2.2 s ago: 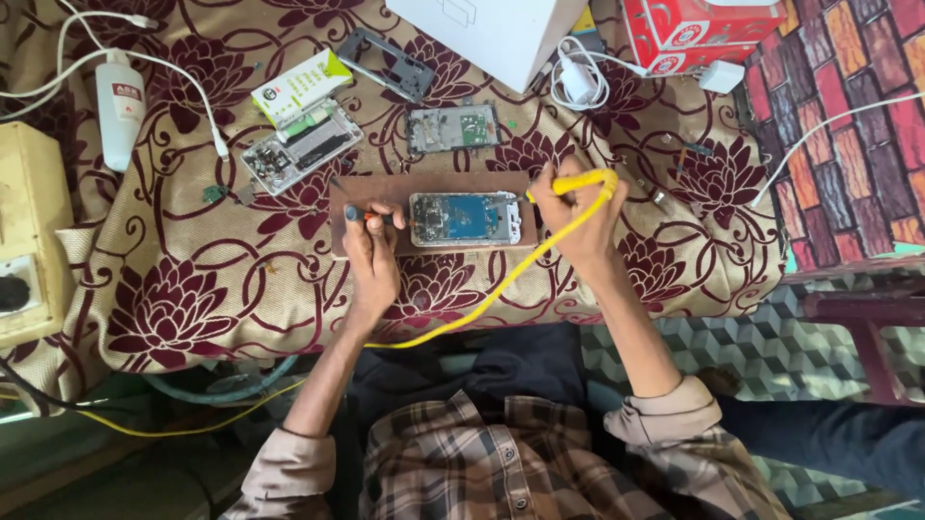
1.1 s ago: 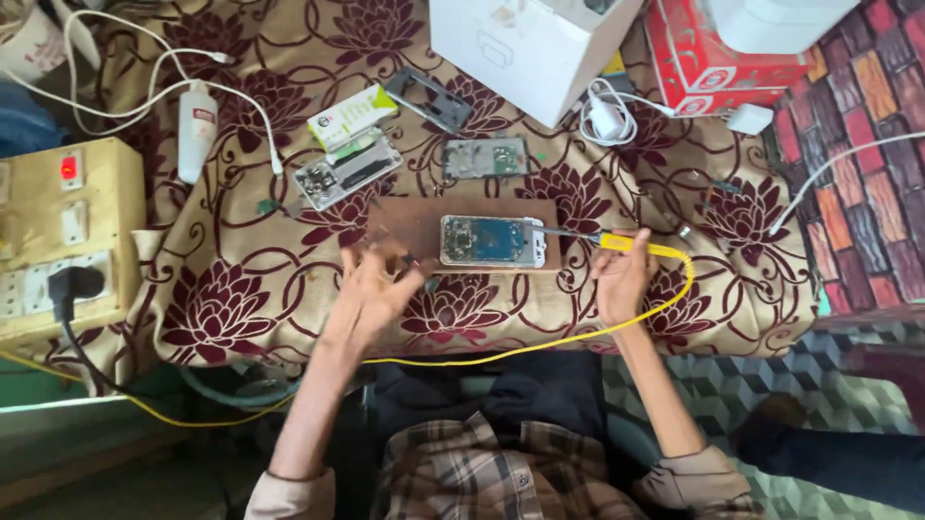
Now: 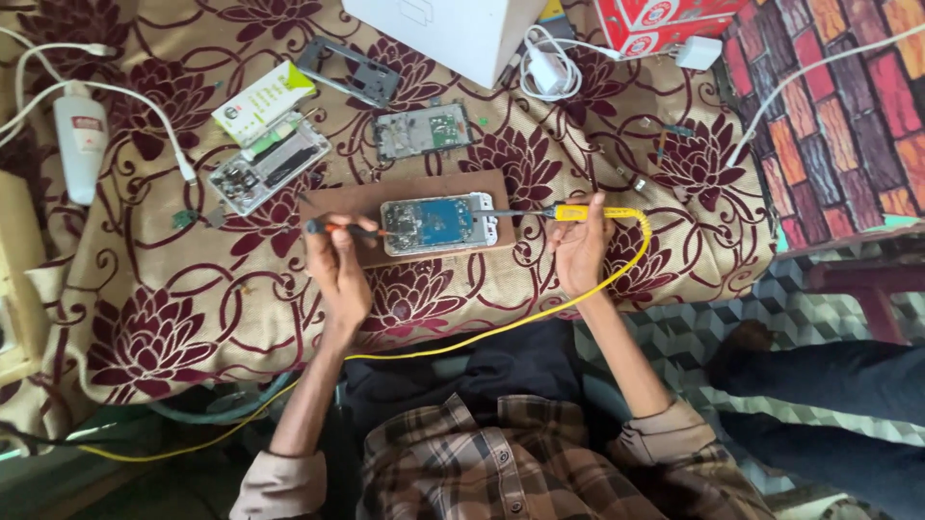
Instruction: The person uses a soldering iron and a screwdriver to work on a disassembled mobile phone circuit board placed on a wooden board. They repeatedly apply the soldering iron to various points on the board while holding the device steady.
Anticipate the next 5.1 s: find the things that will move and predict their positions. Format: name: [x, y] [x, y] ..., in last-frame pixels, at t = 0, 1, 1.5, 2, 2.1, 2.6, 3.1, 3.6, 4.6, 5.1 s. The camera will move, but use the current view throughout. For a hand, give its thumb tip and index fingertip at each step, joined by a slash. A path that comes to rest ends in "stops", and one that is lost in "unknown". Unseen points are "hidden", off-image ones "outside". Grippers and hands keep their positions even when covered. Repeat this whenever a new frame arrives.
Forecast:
orange and black screwdriver: [338, 228] [335, 226] [334, 220] [333, 222] [332, 223] [337, 225] [338, 226] [336, 225] [414, 273] outside
left hand: [338, 228]/[347, 222] [338, 224]/[351, 221] [334, 222]/[349, 216] [337, 227]/[346, 221] [337, 223]/[344, 217] [341, 226]/[349, 223] [344, 229]/[352, 226] [341, 228]/[349, 224] [435, 266]/[451, 259] outside
right hand: [604, 198]/[572, 204] [605, 192]/[576, 198] [624, 190]/[580, 185] [621, 188]/[576, 185] [620, 189]/[580, 188] [616, 192]/[575, 197] [602, 198]/[581, 195] [614, 192]/[587, 189] [596, 194]/[566, 195] [601, 182]/[565, 185]

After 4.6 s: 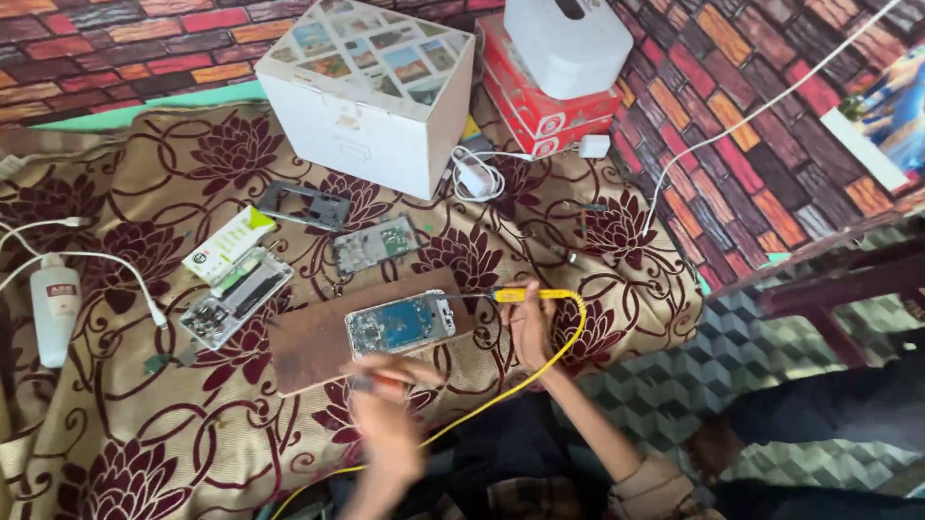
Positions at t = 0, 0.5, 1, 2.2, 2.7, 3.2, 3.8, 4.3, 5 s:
yellow soldering iron: [500, 295] [501, 294] [499, 291] [492, 299] [483, 309] [483, 321] [477, 318] [480, 307] [478, 300]
orange and black screwdriver: [382, 383] outside [346, 439] [289, 353] [283, 351] [343, 372] [303, 322] [700, 419] outside
left hand: [400, 373]/[414, 363] outside [363, 428]/[373, 421] [297, 347]/[309, 336] [290, 347]/[303, 338] [386, 339]/[352, 332] [364, 302]/[324, 285] [691, 455]/[691, 439] [588, 469]/[577, 474]
right hand: [534, 279]/[510, 284] [534, 270]/[506, 277] [533, 275]/[506, 276] [518, 281]/[500, 289] [497, 293]/[494, 305] [469, 304]/[481, 317] [469, 303]/[480, 316] [479, 298]/[486, 308] [481, 291]/[487, 301]

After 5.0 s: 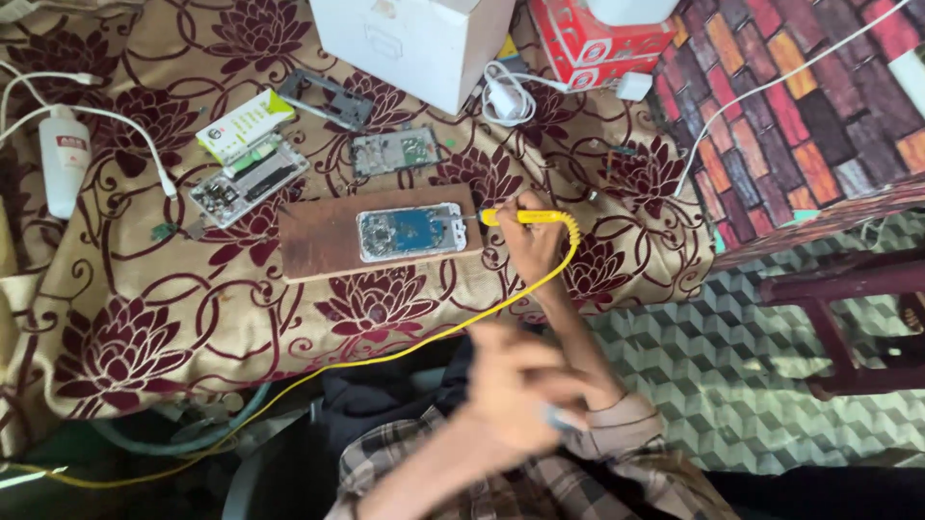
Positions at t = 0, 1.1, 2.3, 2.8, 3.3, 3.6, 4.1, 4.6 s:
yellow soldering iron: [500, 217] [517, 219] [487, 247] [500, 242] [559, 236] [624, 247] [610, 247] [608, 243]
orange and black screwdriver: [558, 416] [305, 238] [308, 241] [289, 241] [263, 259] [248, 268] stops
small round metal tin: hidden hidden [552, 179] [552, 179] [552, 179] [555, 181] [421, 150] [431, 166]
left hand: [591, 371]/[578, 379] [291, 233]/[308, 235] [297, 235]/[311, 238] [293, 234]/[301, 229] [320, 256]/[326, 205] [568, 222]/[531, 162] [432, 170]/[416, 123] [443, 190]/[428, 150]
right hand: [505, 207]/[509, 219] [543, 214]/[520, 222] [490, 259]/[490, 236] [508, 255]/[509, 232] [562, 254]/[573, 230] [639, 273]/[644, 247] [627, 269]/[628, 245] [622, 269]/[622, 243]

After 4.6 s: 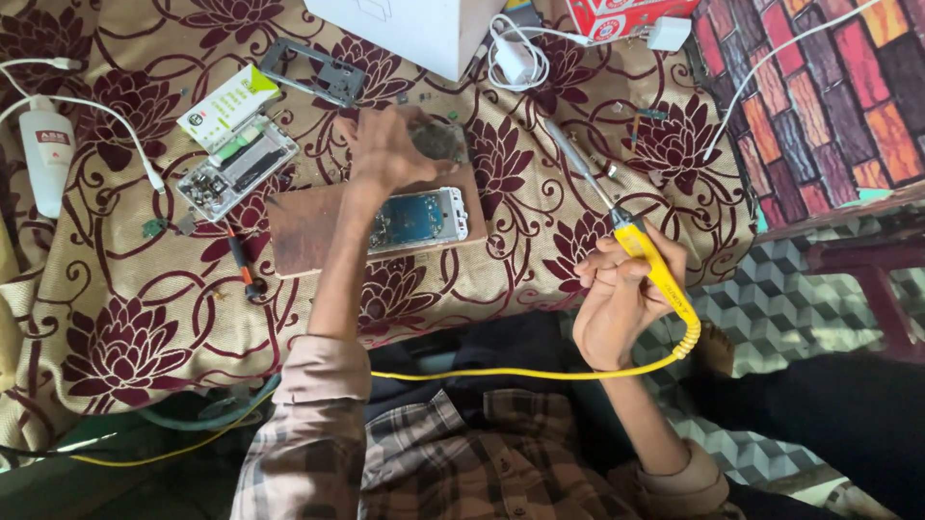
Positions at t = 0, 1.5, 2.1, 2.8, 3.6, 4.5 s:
yellow soldering iron: [629, 233] [561, 205] [479, 142] [465, 150] [469, 143] [474, 148]
orange and black screwdriver: [243, 264] [243, 264] [239, 264] [228, 278] [268, 287] [288, 230]
small round metal tin: [432, 142] [408, 137] stops
left hand: [448, 166]/[429, 121] [392, 163]/[365, 67] [250, 271]/[210, 267] [229, 281]/[216, 288] [250, 295]/[256, 275] [277, 226]/[298, 224]
right hand: [644, 266]/[646, 231] [578, 223]/[580, 199] [479, 137]/[478, 138] [463, 152]/[463, 140] [470, 138]/[470, 143] [475, 144]/[475, 150]

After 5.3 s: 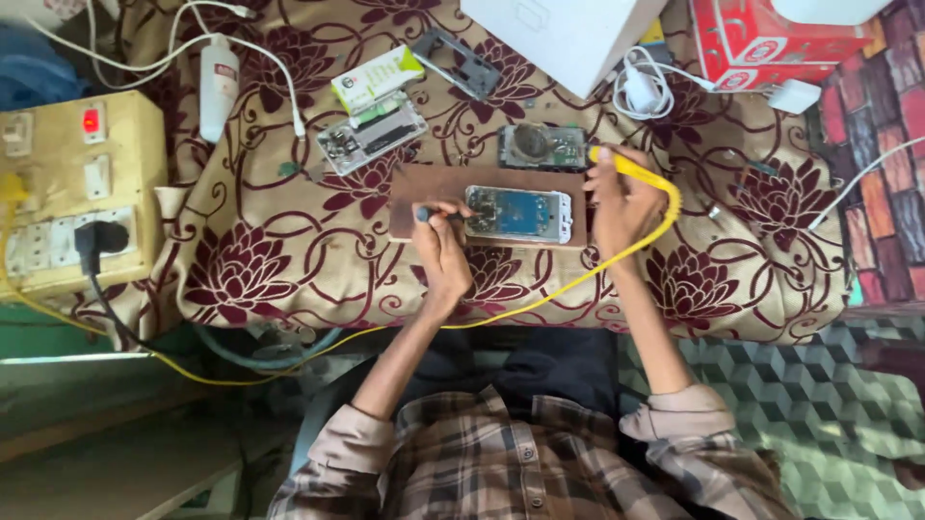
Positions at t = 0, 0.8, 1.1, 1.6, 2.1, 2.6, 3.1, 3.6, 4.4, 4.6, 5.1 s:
yellow soldering iron: [601, 156] [632, 243] [621, 248] [614, 245] [616, 245] [615, 246] [619, 244] [612, 208] [616, 189] [610, 189] [598, 181]
left hand: [434, 211]/[449, 210] [422, 218]/[434, 214] [421, 222]/[432, 220] [423, 224]/[434, 225] [428, 225]/[440, 225] [431, 223]/[442, 223] stops
right hand: [605, 154]/[603, 152] [658, 236]/[646, 242] [647, 243]/[631, 245] [635, 242]/[617, 243] [633, 242]/[620, 243] [637, 242]/[623, 245] [636, 241]/[626, 246] [615, 197]/[625, 214] [609, 191]/[614, 187] [607, 193]/[610, 187] [597, 166]/[610, 188]

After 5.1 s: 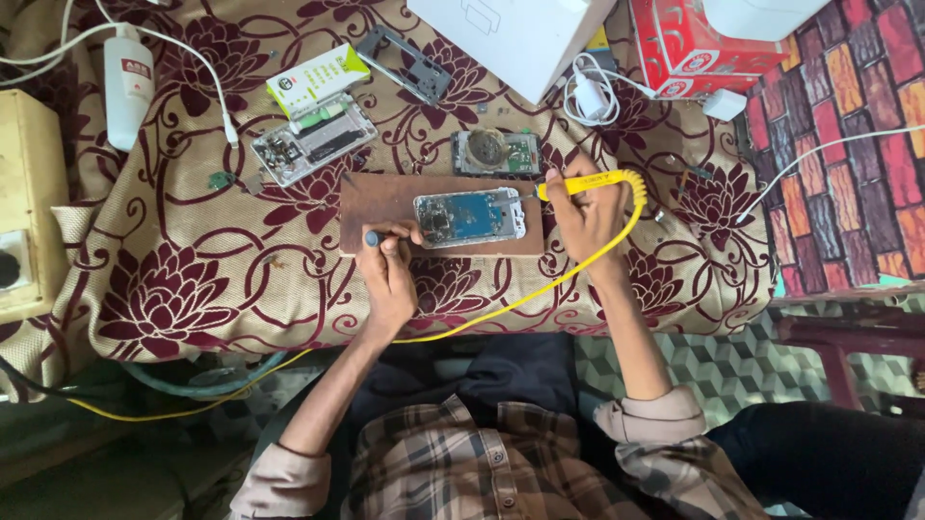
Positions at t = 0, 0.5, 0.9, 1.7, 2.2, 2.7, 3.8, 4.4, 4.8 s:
yellow soldering iron: [552, 189] [557, 181] [558, 189] [596, 215] [591, 240] [587, 242] [551, 155] [541, 180] [546, 165]
orange and black screwdriver: [390, 238] [389, 237] [389, 237] [376, 215] [454, 199] [479, 206] [377, 226] stops
left hand: [391, 234]/[402, 234] [390, 234]/[402, 235] [389, 232]/[402, 234] [371, 214]/[389, 216] [453, 197]/[465, 204] [477, 205]/[487, 211] [371, 223]/[387, 222] stops
right hand: [551, 175]/[564, 196] [546, 167]/[560, 193] [555, 172]/[562, 194] [618, 215]/[601, 224] [609, 250]/[601, 237] [604, 253]/[598, 239] [572, 156]/[559, 149] [555, 181]/[546, 179] [556, 158]/[549, 172]

